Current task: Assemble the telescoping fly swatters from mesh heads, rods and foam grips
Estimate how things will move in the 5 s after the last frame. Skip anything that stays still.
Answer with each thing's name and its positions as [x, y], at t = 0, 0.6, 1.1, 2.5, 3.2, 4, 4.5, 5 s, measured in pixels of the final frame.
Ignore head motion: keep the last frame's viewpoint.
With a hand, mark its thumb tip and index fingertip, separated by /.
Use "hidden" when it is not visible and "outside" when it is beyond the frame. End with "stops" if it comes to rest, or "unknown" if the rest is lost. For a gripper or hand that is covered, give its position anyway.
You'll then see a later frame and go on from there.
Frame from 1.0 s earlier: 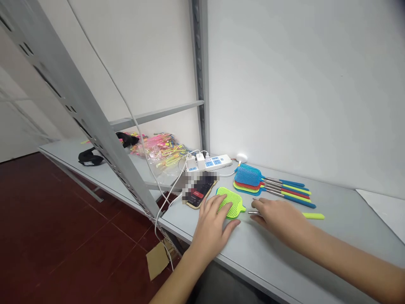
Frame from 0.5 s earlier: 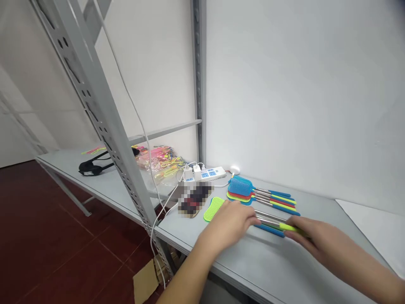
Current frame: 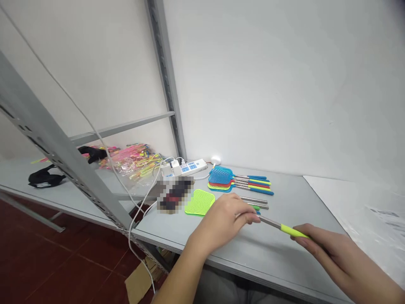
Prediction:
steel telescoping rod: [266, 220] [248, 237] [227, 228] [231, 211] [254, 202] [241, 196] [242, 197] [245, 196]
lime foam grip: [264, 228] [273, 260] [264, 247] [245, 215] [256, 221] [254, 216] [253, 212] [253, 212]
left hand: [258, 216]/[260, 218] [250, 239]/[263, 243] [217, 217]/[220, 219] [224, 204]/[225, 205] [249, 222]/[254, 214] [247, 218]/[249, 218] [245, 214]/[249, 204] [245, 213]/[249, 202]

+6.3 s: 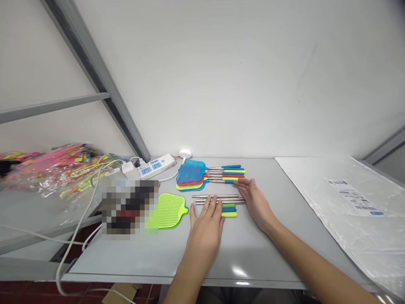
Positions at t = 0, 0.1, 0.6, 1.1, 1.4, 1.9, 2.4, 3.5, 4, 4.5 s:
blue mesh swatter head: [191, 172] [191, 172] [191, 172] [191, 172] [191, 172] [191, 173] [197, 154] [130, 261] [156, 230] [167, 215]
steel telescoping rod: hidden hidden hidden hidden hidden [210, 171] [214, 163] [214, 238] [181, 250] [188, 216]
blue foam grip: hidden hidden hidden hidden hidden hidden hidden [289, 274] [222, 226] [219, 201]
left hand: [220, 216]/[222, 201] [220, 216]/[222, 201] [225, 214]/[221, 197] [226, 214]/[221, 198] [226, 215]/[221, 198] [218, 219]/[226, 210] [217, 221]/[224, 215] [112, 281]/[122, 273] [123, 259]/[123, 246] [145, 248]/[149, 240]
right hand: [251, 179]/[237, 181] [252, 179]/[238, 181] [248, 181]/[235, 183] [238, 188]/[233, 188] [236, 191]/[232, 188] [217, 174]/[216, 177] [216, 165]/[216, 167] [215, 251]/[206, 245] [178, 238]/[166, 232] [188, 211]/[175, 211]

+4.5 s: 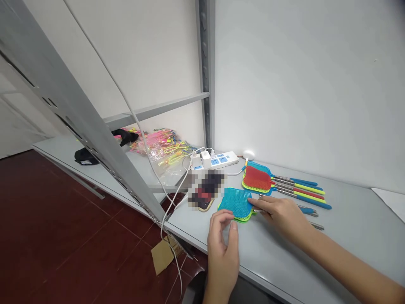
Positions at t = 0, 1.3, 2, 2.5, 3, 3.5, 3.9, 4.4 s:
steel telescoping rod: [262, 212] outside hidden outside outside [392, 201] [386, 217] [340, 202]
blue foam grip: [307, 210] outside [395, 295] [397, 282] [309, 254] [303, 241] [298, 234] [301, 235]
left hand: [232, 224]/[235, 219] outside outside outside [346, 252]/[343, 277] [309, 243]/[313, 244] [294, 232]/[296, 231] [305, 245]/[298, 248]
right hand: [262, 207]/[247, 202] outside unknown

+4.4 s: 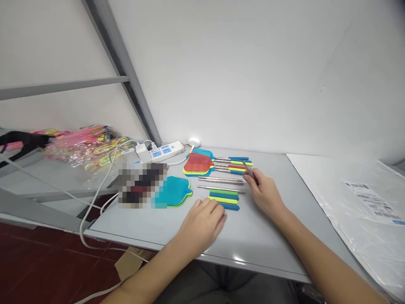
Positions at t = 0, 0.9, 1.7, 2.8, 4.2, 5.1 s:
blue mesh swatter head: [173, 191] [170, 199] [174, 198] [167, 188] stops
steel telescoping rod: [249, 172] [236, 187] [232, 187] [231, 187] [226, 178] [224, 177]
left hand: [223, 215]/[220, 219] [208, 207]/[201, 203] [174, 217]/[181, 209] [207, 160]/[209, 162] [217, 179]/[216, 175] [213, 176]/[217, 175]
right hand: [246, 175]/[246, 180] [240, 209]/[250, 200] [239, 210]/[245, 200] [237, 208]/[244, 200] [241, 182]/[237, 182] [234, 180]/[231, 180]

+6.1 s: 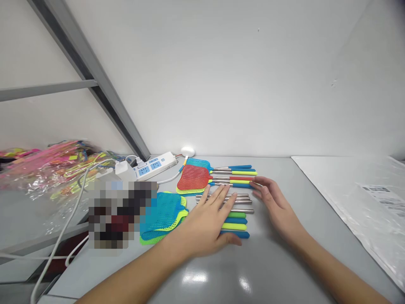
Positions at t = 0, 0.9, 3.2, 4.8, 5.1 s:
red mesh swatter head: [194, 178] [194, 178] [236, 227] [211, 287] [185, 250]
left hand: [242, 241]/[239, 196] [239, 232]/[235, 199] [227, 234]/[222, 229] [182, 255]/[201, 264] [167, 232]/[183, 230]
right hand: [262, 187]/[255, 179] [260, 198]/[248, 179] unknown

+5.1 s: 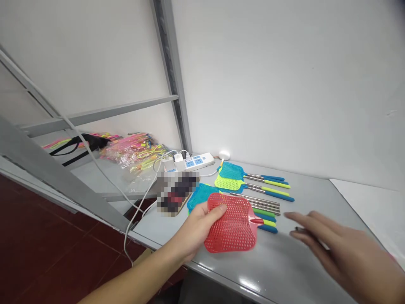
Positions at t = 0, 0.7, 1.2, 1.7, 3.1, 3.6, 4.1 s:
red mesh swatter head: [231, 223] [211, 196] [208, 197] [202, 199] stops
steel telescoping rod: hidden [234, 207] [228, 201] [310, 184] outside hidden hidden
red foam grip: hidden [267, 193] [261, 197] [268, 210] outside hidden [271, 250]
left hand: [226, 203]/[232, 208] [189, 221]/[192, 215] [207, 215]/[209, 217] [242, 203]/[243, 204] outside unknown

